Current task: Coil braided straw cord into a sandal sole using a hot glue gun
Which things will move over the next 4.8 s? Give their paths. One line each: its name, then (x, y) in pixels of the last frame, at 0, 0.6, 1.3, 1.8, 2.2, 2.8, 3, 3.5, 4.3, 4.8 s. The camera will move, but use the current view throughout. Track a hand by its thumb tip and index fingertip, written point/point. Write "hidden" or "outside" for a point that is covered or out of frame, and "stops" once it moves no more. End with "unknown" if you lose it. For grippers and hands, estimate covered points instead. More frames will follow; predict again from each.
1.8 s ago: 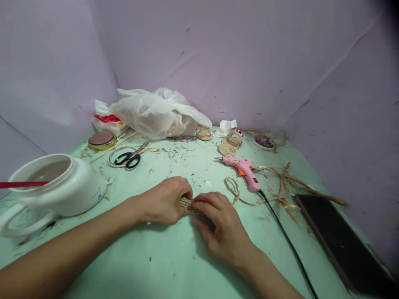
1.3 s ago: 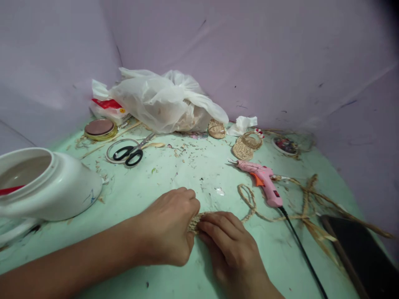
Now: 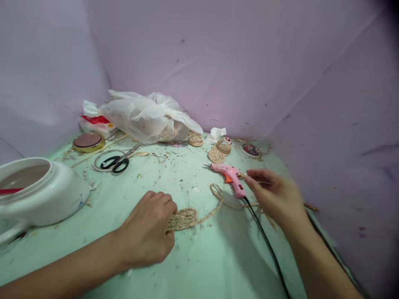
coiled braided straw sole with trailing cord: (180, 220) (176, 213) (168, 202) (169, 203) (169, 203) (169, 202) (170, 203) (171, 205) (174, 210) (175, 211)
pink hot glue gun: (230, 174) (228, 167) (254, 203) (243, 209) (241, 209) (238, 210) (241, 211) (241, 209) (246, 209) (246, 214)
left hand: (167, 229)/(175, 220) (164, 219)/(173, 209) (158, 210)/(166, 198) (159, 210)/(167, 198) (159, 211)/(168, 198) (159, 209)/(168, 198) (159, 210)/(168, 198) (160, 211)/(169, 200) (159, 212)/(171, 207) (160, 212)/(172, 207)
right hand: (243, 177)/(243, 176) (229, 175)/(228, 175) (258, 227)/(239, 216) (244, 230)/(233, 222) (240, 228)/(231, 221) (238, 229)/(231, 224) (240, 229)/(235, 228) (240, 227)/(235, 228) (247, 228)/(237, 226) (248, 233)/(236, 227)

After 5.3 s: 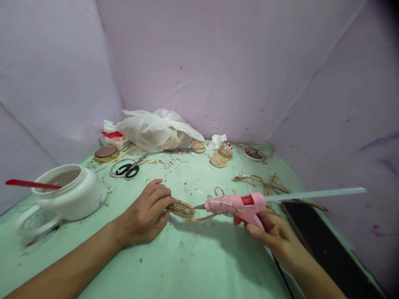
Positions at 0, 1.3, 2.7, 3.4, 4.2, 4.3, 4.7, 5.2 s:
coiled braided straw sole with trailing cord: (179, 208) (182, 214) (172, 227) (172, 225) (173, 226) (173, 227) (173, 226) (182, 226)
pink hot glue gun: (241, 207) (236, 209) (236, 164) (225, 177) stops
left hand: (166, 209)/(176, 202) (168, 213)/(180, 208) (161, 230)/(175, 223) (159, 227)/(173, 219) (161, 228)/(173, 220) (160, 228)/(173, 221) (160, 228)/(175, 221) (181, 235)/(185, 220)
right hand: (244, 224)/(235, 223) (241, 226)/(235, 229) (236, 172)/(237, 177) (200, 229)/(197, 231) (202, 234)/(205, 240) (204, 231)/(206, 240) (204, 230)/(199, 237) (203, 231)/(201, 237)

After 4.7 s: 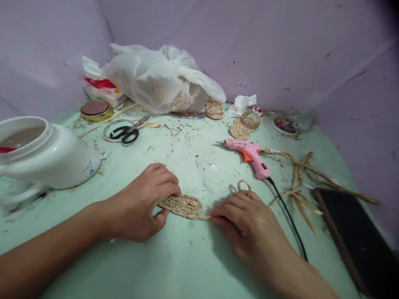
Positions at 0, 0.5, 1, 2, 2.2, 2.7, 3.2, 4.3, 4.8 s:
coiled braided straw sole with trailing cord: (180, 205) (192, 206) (186, 205) (187, 207) (187, 207) (193, 210) (181, 199) (191, 192) (190, 191)
left hand: (165, 206)/(183, 201) (190, 217)/(196, 200) (188, 211)/(196, 203) (187, 212)/(195, 205) (186, 214)/(196, 207) (184, 212)/(196, 209) (171, 181)/(165, 173) (186, 193)/(191, 189) (186, 194)/(191, 190)
right hand: (219, 213)/(212, 220) (217, 214)/(213, 219) (218, 211)/(212, 216) (215, 201)/(208, 208) (213, 201)/(206, 207) (214, 208)/(207, 213) (215, 208)/(208, 213) (210, 206)/(208, 212) (207, 204)/(205, 210)

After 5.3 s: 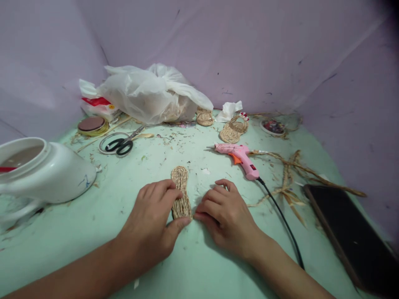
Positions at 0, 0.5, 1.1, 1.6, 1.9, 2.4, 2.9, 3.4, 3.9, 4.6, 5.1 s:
coiled braided straw sole with trailing cord: (181, 195) (182, 194) (183, 195) (188, 198) (186, 197) (184, 196) (186, 191) (187, 192) (190, 192) (195, 188) (195, 195)
left hand: (183, 213)/(183, 196) (183, 216)/(185, 200) (182, 216)/(185, 201) (174, 207)/(189, 196) (171, 209)/(174, 212) (162, 222)/(172, 230) (174, 213)/(189, 210) (168, 193)/(176, 186) (178, 212)/(186, 209) (190, 197)/(192, 201) (188, 206)/(194, 204)
right hand: (198, 210)/(197, 217) (205, 210)/(200, 215) (197, 206)/(195, 210) (192, 217)/(191, 220) (190, 215)/(191, 219) (190, 213)/(188, 208) (191, 211)/(188, 204) (215, 195)/(204, 188) (205, 193)/(191, 185) (208, 189)/(197, 190) (205, 200)/(196, 197)

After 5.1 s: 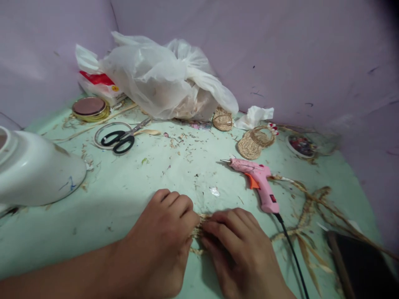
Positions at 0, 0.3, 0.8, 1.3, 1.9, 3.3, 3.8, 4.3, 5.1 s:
coiled braided straw sole with trailing cord: (199, 226) (200, 225) (193, 233) (196, 229) (195, 234) (182, 215) stops
pink hot glue gun: (257, 176) (257, 176) (257, 176) (257, 176) (253, 175) (280, 234) (262, 231) (249, 231) (250, 232)
left hand: (188, 239)/(196, 237) (192, 235)/(195, 238) (192, 242)/(195, 237) (188, 239)/(191, 240) (183, 239)/(180, 226) (177, 224)/(171, 221) (178, 221)/(174, 220) (177, 224)/(176, 225) (176, 224)/(177, 224)
right hand: (211, 236)/(200, 231) (210, 239)/(200, 234) (212, 241)/(203, 231) (205, 239)/(197, 234) (268, 204)/(268, 196) (267, 279)/(261, 264) (252, 270)/(247, 248) (243, 267)/(244, 271) (247, 269)/(242, 263)

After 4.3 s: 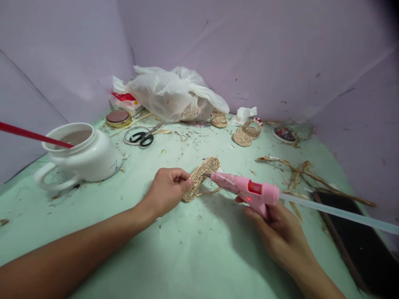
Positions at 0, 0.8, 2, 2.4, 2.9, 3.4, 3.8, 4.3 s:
pink hot glue gun: (249, 192) (250, 192) (256, 187) (254, 190) (253, 190) (263, 188) (263, 187) (244, 197)
right hand: (246, 207)/(247, 212) (248, 206)/(245, 207) (252, 201)/(253, 204) (251, 205)/(258, 215) (251, 206)/(256, 216) (254, 202)/(254, 203) (257, 203)/(254, 206) (248, 213)/(251, 226)

